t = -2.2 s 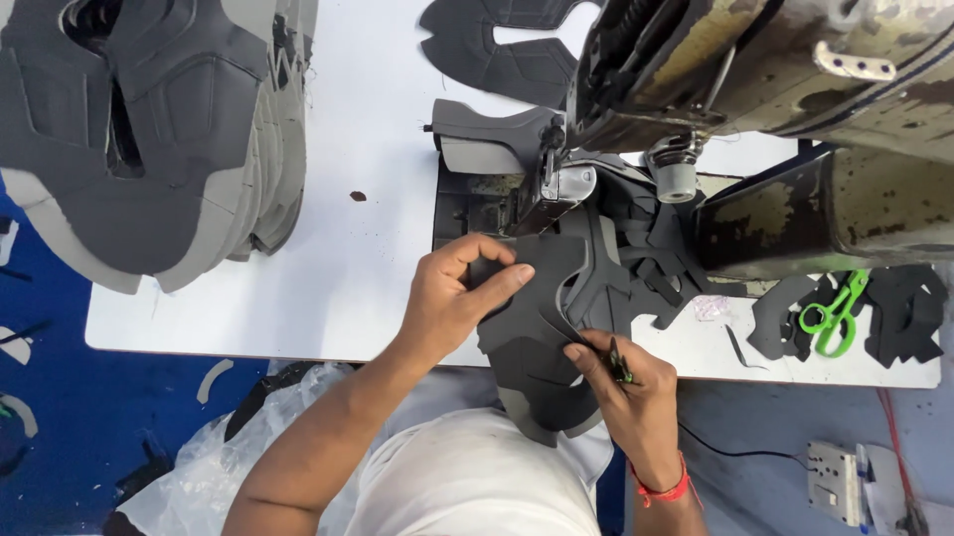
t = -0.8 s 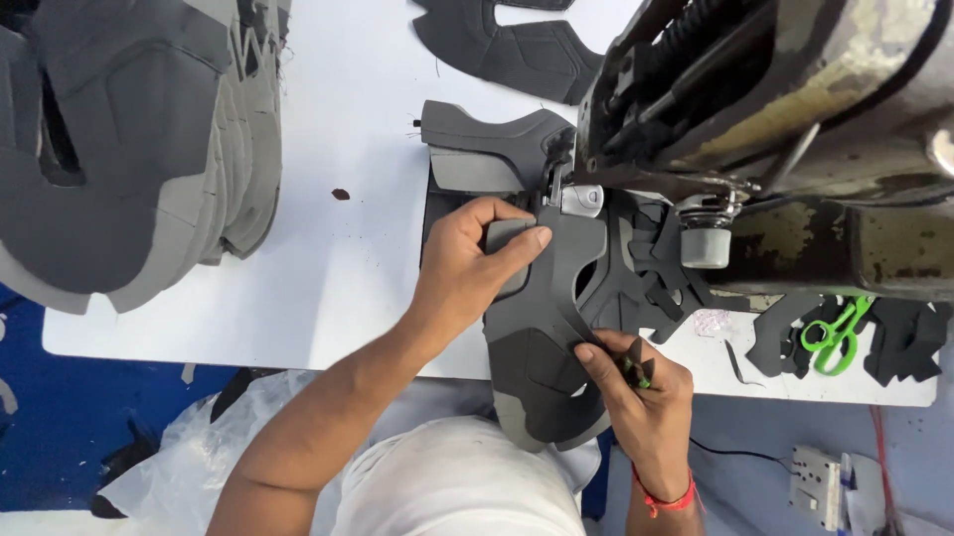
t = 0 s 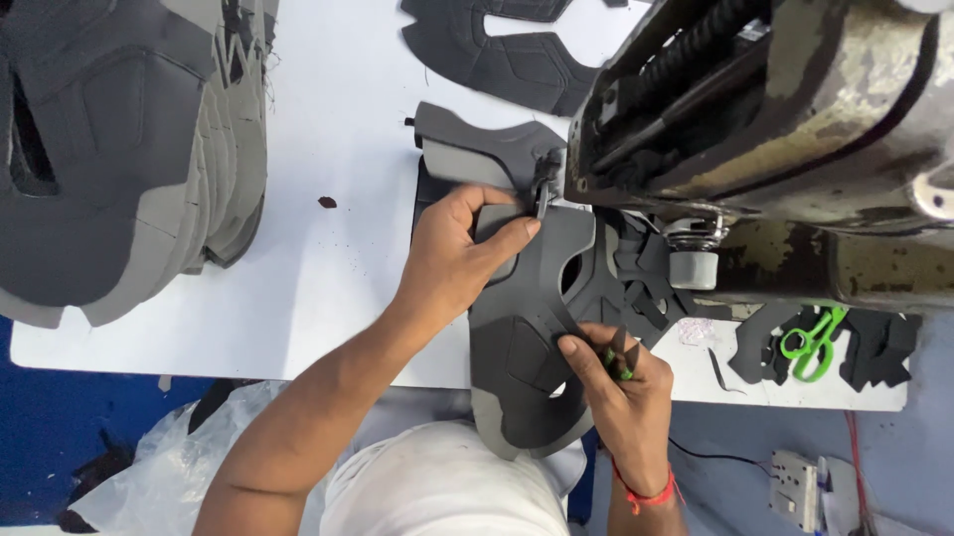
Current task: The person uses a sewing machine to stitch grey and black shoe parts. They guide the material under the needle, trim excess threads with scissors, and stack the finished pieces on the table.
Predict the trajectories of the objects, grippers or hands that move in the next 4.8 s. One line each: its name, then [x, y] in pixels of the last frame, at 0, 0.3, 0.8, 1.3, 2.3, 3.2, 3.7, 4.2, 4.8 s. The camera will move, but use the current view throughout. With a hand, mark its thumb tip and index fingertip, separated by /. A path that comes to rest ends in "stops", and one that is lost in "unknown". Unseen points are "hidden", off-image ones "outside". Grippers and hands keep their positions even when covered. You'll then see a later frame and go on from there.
green-handled thread snips: [619, 357] [617, 352] [615, 321] [609, 285] [598, 283] [586, 259] [619, 308] [713, 388] [716, 330]
grey and black shoe upper: [537, 325] [533, 327] [523, 307] [508, 272] [476, 277] [467, 252] [510, 277] [544, 277] [539, 257]
left hand: [532, 227]/[522, 224] [515, 277]/[495, 221] [505, 254]/[504, 238] [513, 187]/[529, 140] [532, 243]/[500, 207] [513, 216]/[508, 155] [501, 217]/[470, 195] [496, 217]/[470, 193] [308, 90]/[326, 94]
right hand: [568, 344]/[569, 335] [564, 338]/[565, 331] [565, 309]/[570, 303] [559, 270]/[558, 280] [543, 273]/[537, 257] [534, 240]/[556, 232] [595, 305]/[622, 278] [663, 356]/[679, 318] [653, 301]/[715, 256]

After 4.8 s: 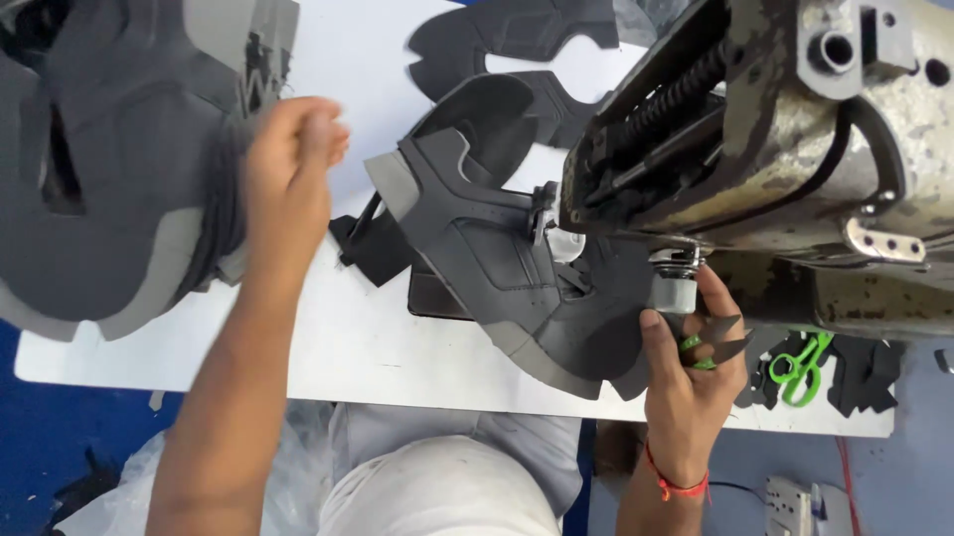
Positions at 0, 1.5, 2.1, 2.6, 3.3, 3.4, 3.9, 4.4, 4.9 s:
green-handled thread snips: [705, 347] [442, 271] [471, 401] [627, 314] [629, 275] [630, 268] [638, 265] [634, 269] [627, 270]
grey and black shoe upper: [537, 275] [564, 342] [564, 342] [542, 267] [541, 236] [537, 232] [547, 220] [555, 221] [527, 229]
grey and black shoe upper: [455, 141] [379, 77] outside [519, 54] stops
left hand: [322, 117]/[338, 120] [364, 265]/[336, 232] [439, 138]/[442, 67] [524, 309]/[514, 234] [541, 275]/[513, 200] [541, 266]/[512, 189] [547, 250]/[555, 138] [549, 243]/[547, 141] [488, 263]/[511, 301]
right hand: [645, 318]/[703, 276] [399, 256]/[461, 260] [427, 412]/[449, 349] [583, 302]/[608, 250] [586, 265]/[598, 238] [586, 255]/[593, 243] [600, 241]/[596, 249] [603, 249]/[598, 241] [590, 257]/[587, 242]

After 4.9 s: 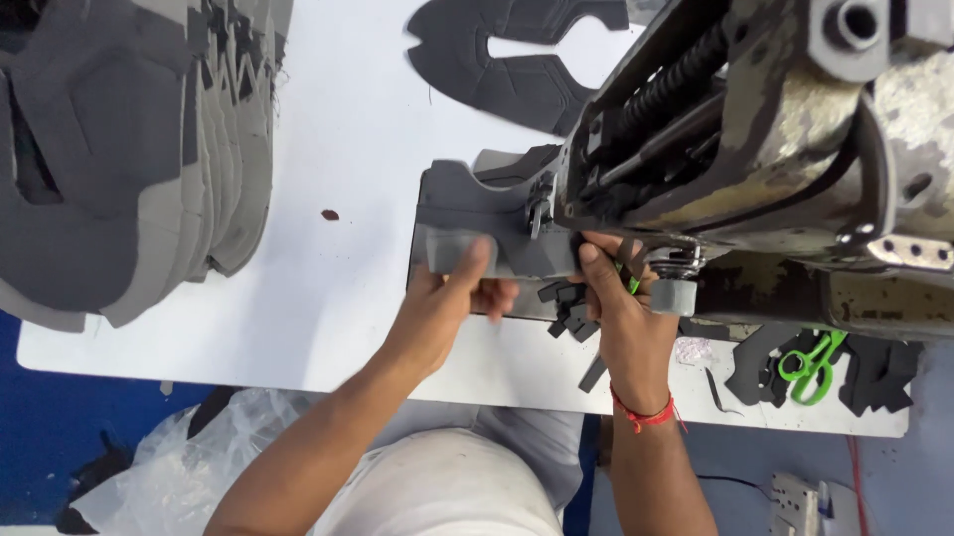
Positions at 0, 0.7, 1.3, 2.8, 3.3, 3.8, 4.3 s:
green-handled thread snips: [629, 270] [618, 294] [618, 282] [642, 348] [572, 395] [531, 417] [472, 423]
grey and black shoe upper: [522, 226] [558, 224] [547, 184] [508, 173] stops
grey and black shoe upper: [78, 164] [78, 164] [78, 164] [78, 164] [78, 164] [29, 120] [171, 299]
black Y-shaped overlay piece: hidden hidden hidden [586, 340] [492, 337] [467, 394] [400, 402]
left hand: [484, 259]/[508, 298] [527, 244]/[515, 253] [525, 212]/[518, 224] [567, 349]/[572, 319] [286, 265]/[274, 256] outside [21, 401]/[31, 331]
right hand: [591, 255]/[589, 239] [578, 274]/[589, 244] [586, 259]/[591, 232] [611, 335]/[603, 332] [531, 383]/[524, 372] [498, 410]/[496, 389] [430, 436]/[422, 413]

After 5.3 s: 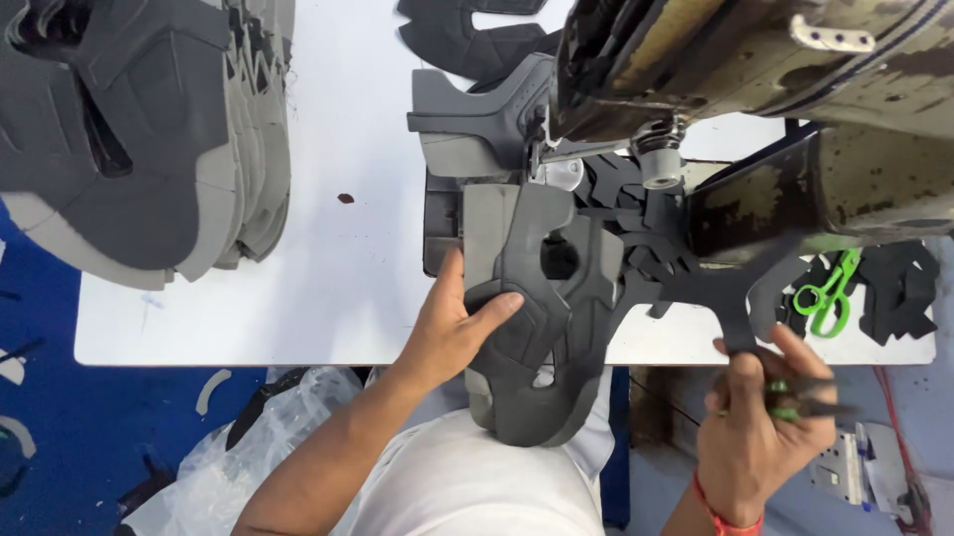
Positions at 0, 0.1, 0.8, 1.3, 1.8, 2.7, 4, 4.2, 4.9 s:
green-handled thread snips: [797, 400] [755, 398] [606, 348] [605, 335] [605, 336] [642, 329] [667, 349] [663, 347] [660, 345]
grey and black shoe upper: [537, 313] [535, 311] [530, 314] [517, 311] [518, 315] [519, 321] [544, 323] stops
black Y-shaped overlay piece: [718, 287] [658, 291] [531, 263] [501, 262] [503, 266] [484, 270] stops
left hand: [517, 297]/[498, 238] [523, 302]/[504, 241] [519, 300]/[510, 275] [489, 288]/[490, 269] [491, 290]/[492, 274] [506, 312]/[499, 297] [505, 304]/[496, 294] stops
right hand: [739, 349]/[766, 330] [697, 361]/[717, 340] [571, 326]/[566, 310] [571, 326]/[561, 305] [565, 329]/[556, 308] [600, 314]/[604, 298] [625, 339]/[635, 315] [619, 338]/[625, 314] [618, 336]/[622, 310]

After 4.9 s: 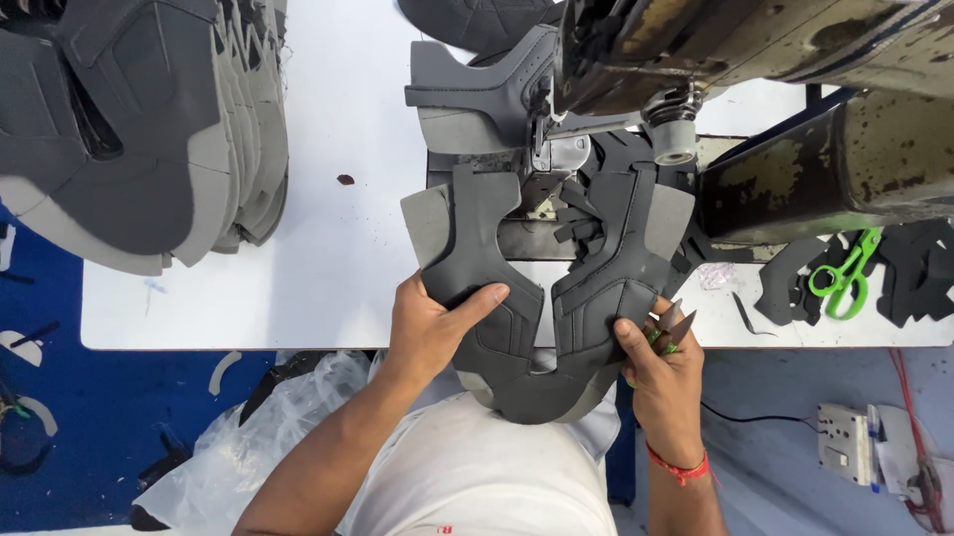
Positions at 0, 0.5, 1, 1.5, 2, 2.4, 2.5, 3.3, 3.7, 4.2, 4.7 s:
green-handled thread snips: [668, 331] [667, 332] [665, 330] [664, 331] [661, 328] [660, 329] [658, 328] [608, 317] [637, 344] [637, 356] [630, 356]
grey and black shoe upper: [543, 307] [543, 308] [543, 309] [543, 309] [541, 309] [541, 310] [540, 310] [535, 308] [557, 316] [563, 327] [558, 321]
black Y-shaped overlay piece: [477, 253] [480, 253] [480, 254] [476, 252] [475, 252] [476, 253] [477, 253] [515, 268] [544, 269] [551, 290] [540, 281]
left hand: [501, 291]/[493, 280] [503, 291]/[494, 281] [505, 292]/[493, 281] [501, 289]/[490, 281] [500, 288]/[490, 281] [500, 289]/[491, 279] [500, 290]/[492, 282] [532, 313]/[527, 295] [536, 257]/[529, 188] [541, 300]/[536, 282] [527, 276]/[513, 257]
right hand: [624, 321]/[629, 294] [623, 321]/[630, 296] [621, 322]/[627, 299] [620, 321]/[627, 296] [618, 320]/[625, 297] [618, 320]/[623, 297] [616, 320]/[623, 297] [555, 322]/[557, 308] [578, 340]/[585, 326] [580, 352]/[589, 340] [575, 354]/[585, 339]

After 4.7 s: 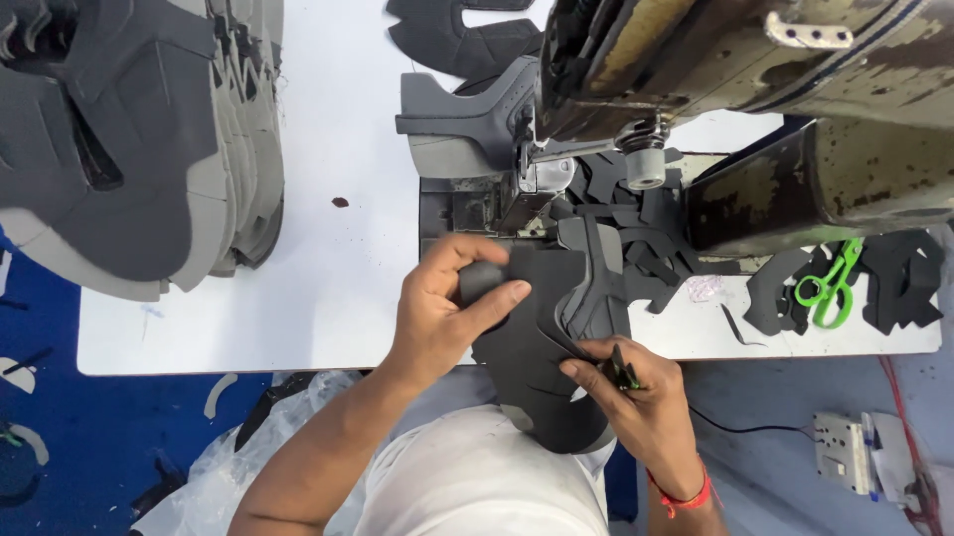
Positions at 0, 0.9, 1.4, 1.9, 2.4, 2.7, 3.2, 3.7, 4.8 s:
green-handled thread snips: [622, 369] [614, 335] [618, 322] [615, 317] [602, 300] [608, 286] [604, 292] [608, 248] [578, 223]
grey and black shoe upper: [552, 337] [538, 308] [533, 292] [529, 291] [520, 286] [520, 286] [519, 287] [522, 257] [470, 249]
black Y-shaped overlay piece: [534, 298] [529, 259] [531, 249] [528, 247] [520, 234] [523, 231] [521, 231] [521, 200] [523, 180]
left hand: [521, 294]/[508, 275] [517, 228]/[509, 229] [520, 201]/[511, 208] [518, 194]/[510, 197] [512, 190]/[507, 186] [503, 232]/[490, 214] [497, 244]/[488, 243] [496, 201]/[461, 220] [515, 200]/[489, 154]
right hand: [569, 368]/[577, 354] [561, 336]/[565, 326] [562, 324]/[572, 313] [561, 321]/[569, 309] [550, 306]/[555, 301] [554, 297]/[558, 292] [556, 297]/[557, 288] [561, 247]/[558, 252] [535, 219]/[521, 228]

